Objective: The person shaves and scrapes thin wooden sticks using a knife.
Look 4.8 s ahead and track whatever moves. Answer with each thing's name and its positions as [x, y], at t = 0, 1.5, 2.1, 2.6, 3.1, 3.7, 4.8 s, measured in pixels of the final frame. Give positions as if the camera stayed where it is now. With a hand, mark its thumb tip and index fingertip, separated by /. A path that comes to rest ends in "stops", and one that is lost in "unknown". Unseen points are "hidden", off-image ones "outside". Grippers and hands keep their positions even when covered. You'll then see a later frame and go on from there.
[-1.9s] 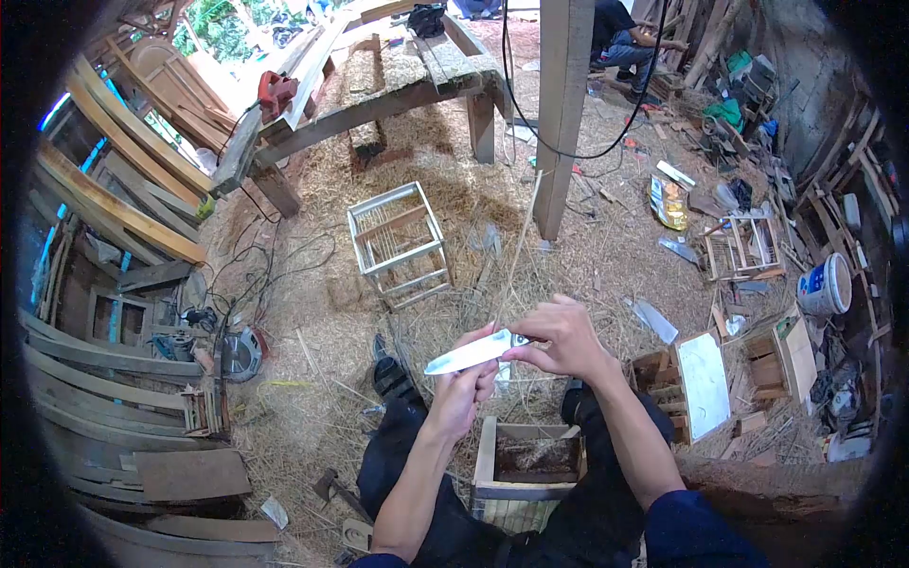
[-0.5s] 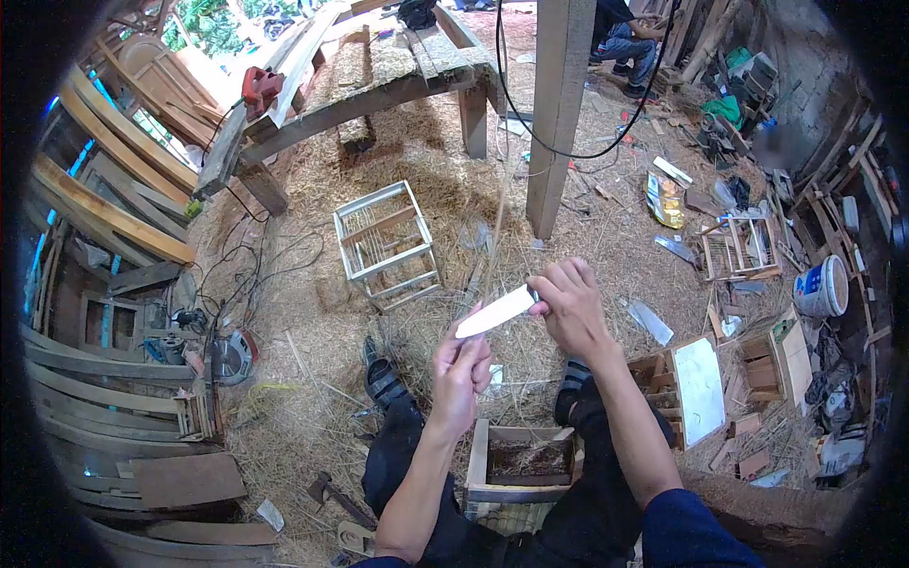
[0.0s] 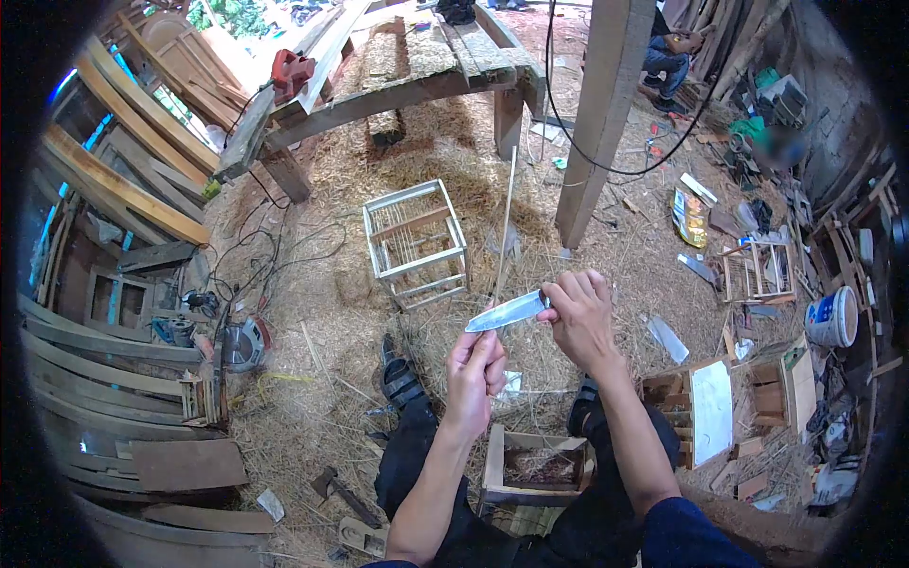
steel knife with dark handle: [517, 308] [511, 273] [544, 292] [556, 281] [521, 298] [521, 296] [574, 277]
thin wooden stick: [497, 287] [478, 276] [506, 288] [530, 308] [521, 312] [522, 309] [491, 300]
left hand: [491, 333]/[493, 305] [473, 303]/[489, 320] [499, 316]/[504, 341] [511, 340]/[502, 369] [507, 345]/[503, 347] [506, 337]/[503, 337] [490, 304]/[484, 319]
right hand: [536, 310]/[547, 294] [529, 284]/[540, 275] [524, 293]/[533, 279] [536, 302]/[532, 295] [520, 322]/[523, 324] [516, 321]/[514, 327] [545, 296]/[546, 310]

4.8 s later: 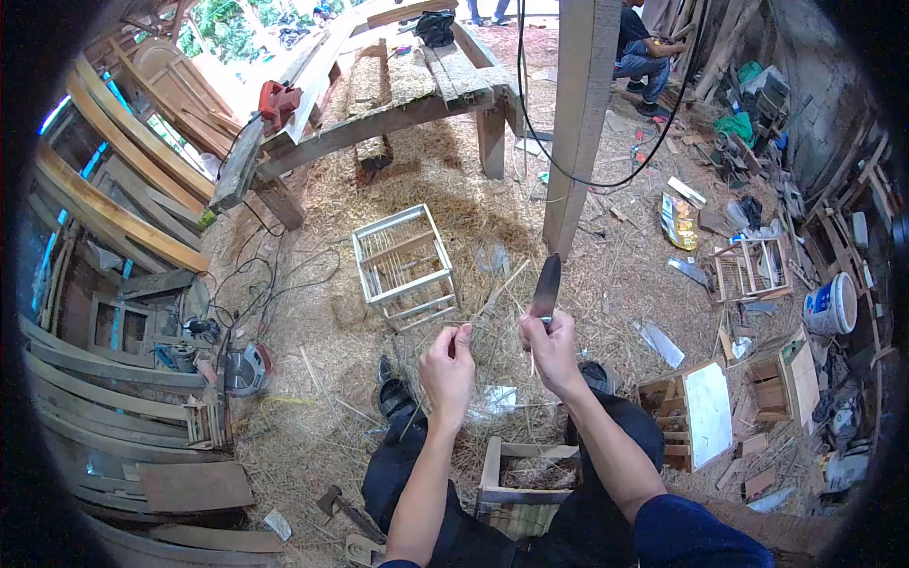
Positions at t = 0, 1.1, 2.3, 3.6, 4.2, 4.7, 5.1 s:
steel knife with dark handle: [547, 295] [508, 317] [543, 272] [556, 271] [541, 290] [555, 294] [511, 339]
thin wooden stick: [470, 321] [485, 362] [491, 324] [475, 352] [493, 360] [506, 359] [504, 359]
left hand: [469, 326]/[465, 339] [489, 355]/[494, 366] [493, 330]/[497, 343] [471, 358]/[462, 372] [494, 365]/[485, 377] [503, 367]/[494, 378] [504, 367]/[495, 381]
right hand: [520, 315]/[522, 329] [493, 343]/[493, 351] [520, 288]/[516, 295] [565, 282]/[559, 302] [556, 305]/[548, 315] [568, 311]/[562, 334] [529, 350]/[535, 354]

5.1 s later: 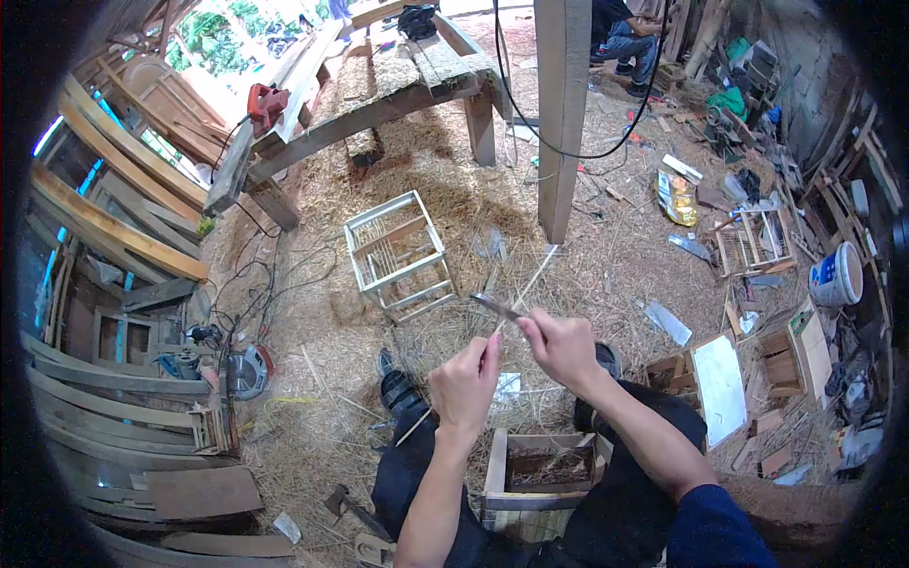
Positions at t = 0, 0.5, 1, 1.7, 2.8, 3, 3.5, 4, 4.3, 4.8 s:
steel knife with dark handle: [503, 311] [533, 261] [497, 306] [520, 273] [548, 254] [536, 260] [523, 285] [493, 334] [506, 319] [533, 284]
left hand: [496, 339]/[487, 356] [496, 349]/[483, 367] [492, 345]/[481, 362] [505, 333]/[499, 352] [497, 338]/[487, 357] [498, 332]/[488, 352] [510, 334]/[501, 355] [493, 336]/[498, 335] [496, 340]/[501, 347] [484, 344]/[480, 360]
right hand: [522, 320]/[530, 326] [548, 281]/[555, 301] [524, 312]/[529, 319] [542, 294]/[538, 300] [560, 273]/[550, 283] [552, 275]/[544, 292] [542, 295]/[542, 315] [508, 343]/[514, 321] [521, 328]/[525, 303] [549, 293]/[559, 279]

